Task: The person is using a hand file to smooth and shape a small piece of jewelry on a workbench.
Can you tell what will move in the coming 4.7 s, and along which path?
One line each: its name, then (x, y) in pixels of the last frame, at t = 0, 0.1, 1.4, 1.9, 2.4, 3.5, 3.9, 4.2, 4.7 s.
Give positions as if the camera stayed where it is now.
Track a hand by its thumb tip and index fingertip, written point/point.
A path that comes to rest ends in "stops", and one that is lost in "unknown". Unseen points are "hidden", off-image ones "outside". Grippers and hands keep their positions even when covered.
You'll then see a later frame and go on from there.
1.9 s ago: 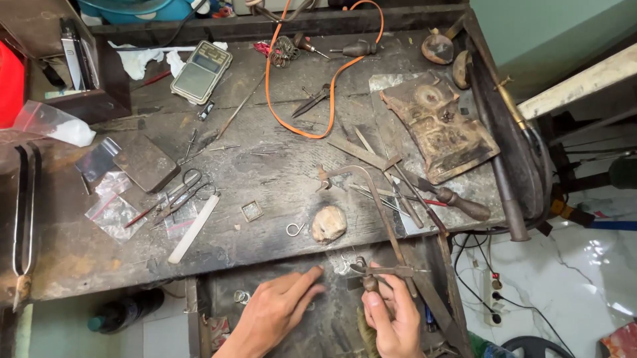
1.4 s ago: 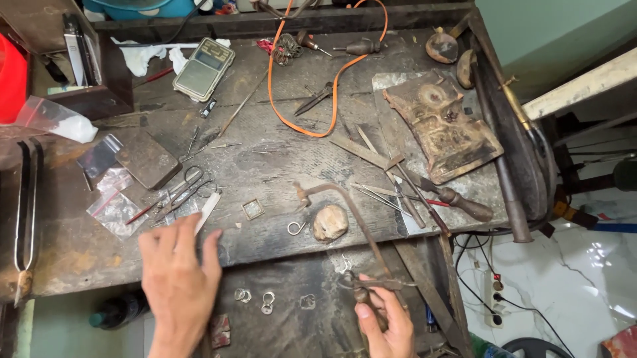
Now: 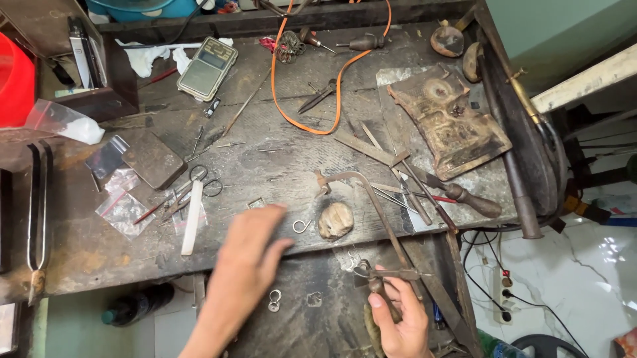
jeweler's saw with rusty frame and wooden handle: (391, 236) (395, 230) (354, 226) (352, 225) (352, 228) (364, 228) (384, 231) (367, 230) (355, 229)
small silver ring with a stem: (300, 227) (307, 221) (337, 199) (339, 201) hidden (340, 203) (334, 200) stops
left hand: (286, 239)/(280, 208) (305, 227)/(308, 208) (333, 206)/(333, 205) (336, 206)/(328, 209) (334, 204)/(325, 209) (334, 206)/(324, 210) (338, 206)/(333, 201) (333, 212)/(332, 209) (327, 208)/(319, 214)
right hand: (375, 297)/(378, 275) (376, 294)/(383, 265) (365, 277)/(371, 256) (363, 277)/(366, 256) (362, 280)/(361, 265) (371, 281)/(371, 278) (378, 288)/(381, 266) (369, 286)/(370, 264) (356, 282)/(358, 261)

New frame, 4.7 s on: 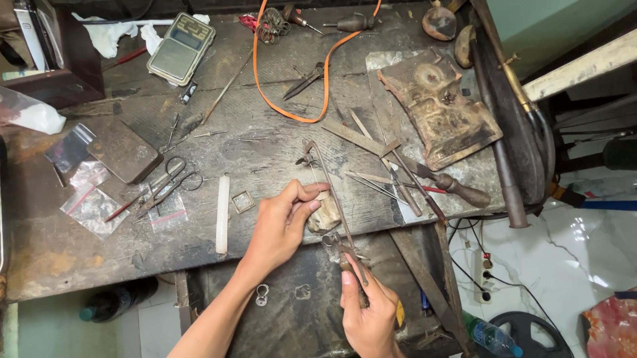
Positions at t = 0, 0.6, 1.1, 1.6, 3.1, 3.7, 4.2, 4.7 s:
jeweler's saw with rusty frame and wooden handle: (344, 223) (337, 218) (341, 220) (347, 241) (338, 242) (332, 224) (340, 243) (374, 243)
small silver ring with a stem: (322, 196) (320, 196) (320, 198) (320, 196) (320, 197) (320, 197) (322, 195) (313, 209)
left hand: (316, 202)/(307, 209) (314, 201)/(304, 209) (314, 201)/(307, 207) (314, 200)/(305, 206) (314, 201)/(305, 207) (314, 201)/(305, 209) (315, 199)/(302, 208) (304, 217)/(303, 224)
right hand: (347, 278)/(348, 256) (344, 273)/(343, 253) (344, 275)/(343, 253) (351, 297)/(350, 277) (345, 297)/(344, 284) (337, 278)/(335, 262) (348, 299)/(341, 292) (377, 305)/(376, 280)

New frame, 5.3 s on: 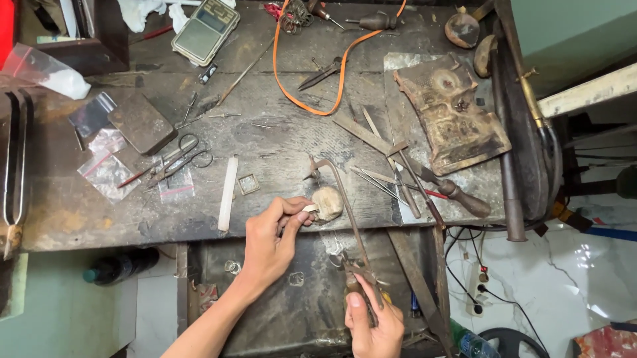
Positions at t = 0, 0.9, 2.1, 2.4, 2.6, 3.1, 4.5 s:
jeweler's saw with rusty frame and wooden handle: (356, 234) (317, 226) (318, 230) (318, 227) (322, 237) (319, 230) (318, 238)
right hand: (355, 297)/(353, 276) (331, 280)/(334, 265) (331, 286)/(336, 265) (329, 281)/(335, 261) (335, 294)/(339, 275) (330, 286)/(335, 266) (330, 293)/(332, 268)

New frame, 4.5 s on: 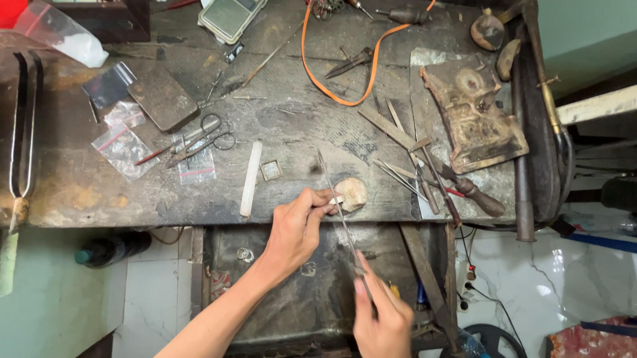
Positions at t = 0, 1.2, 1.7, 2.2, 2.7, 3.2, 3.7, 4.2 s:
right hand: (357, 282)/(359, 258) (355, 275)/(352, 264) (361, 291)/(361, 264) (356, 277)/(353, 265) (359, 294)/(361, 269) (360, 283)/(355, 276) (359, 292)/(359, 269) (360, 283)/(356, 281)

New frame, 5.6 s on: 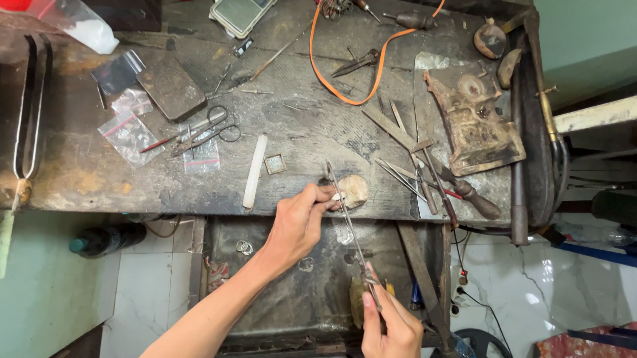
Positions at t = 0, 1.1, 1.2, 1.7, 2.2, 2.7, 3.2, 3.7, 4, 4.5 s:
jeweler's saw with rusty frame and wooden handle: (354, 239) (349, 228) (354, 235) (349, 227) (353, 230) (356, 240) (350, 231) (350, 224) (350, 224) (355, 235)
right hand: (367, 296)/(370, 279) (358, 283)/(357, 264) (366, 294)/(364, 279) (357, 281)/(356, 265) (364, 285)/(359, 272) (367, 296)/(372, 278) (359, 285)/(361, 265) (359, 279)/(361, 263) (359, 279)/(357, 266) (366, 292)/(366, 276)

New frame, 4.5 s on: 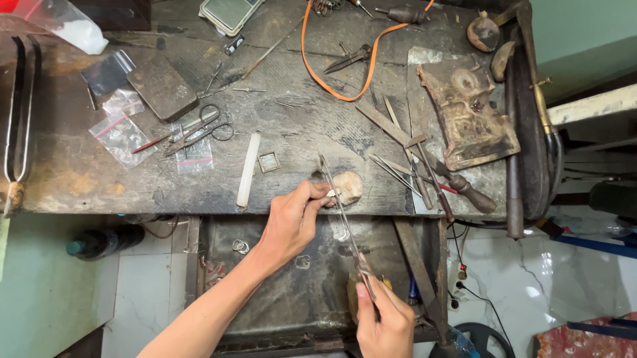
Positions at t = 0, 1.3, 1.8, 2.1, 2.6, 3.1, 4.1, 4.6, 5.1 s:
jeweler's saw with rusty frame and wooden handle: (349, 232) (350, 227) (391, 225) (396, 225) (396, 224) (394, 224) (397, 225) (394, 225) (388, 227)
small silver ring with a stem: (332, 193) (333, 194) (335, 192) (332, 191) (329, 191) (315, 188) stops
left hand: (319, 199)/(320, 200) (321, 199)/(320, 201) (326, 197)/(324, 204) (325, 193)/(323, 198) (324, 187)/(320, 192) (314, 193)/(313, 197) (322, 249)/(340, 232) (301, 218)/(297, 201) (259, 195)/(257, 185)
right hand: (361, 288)/(362, 272) (359, 280)/(355, 273) (381, 279)/(388, 255) (377, 278)/(385, 260) (381, 275)/(374, 270) (381, 276)/(385, 259) (381, 275)/(373, 271) (382, 276)/(382, 261) (375, 277)/(378, 260)

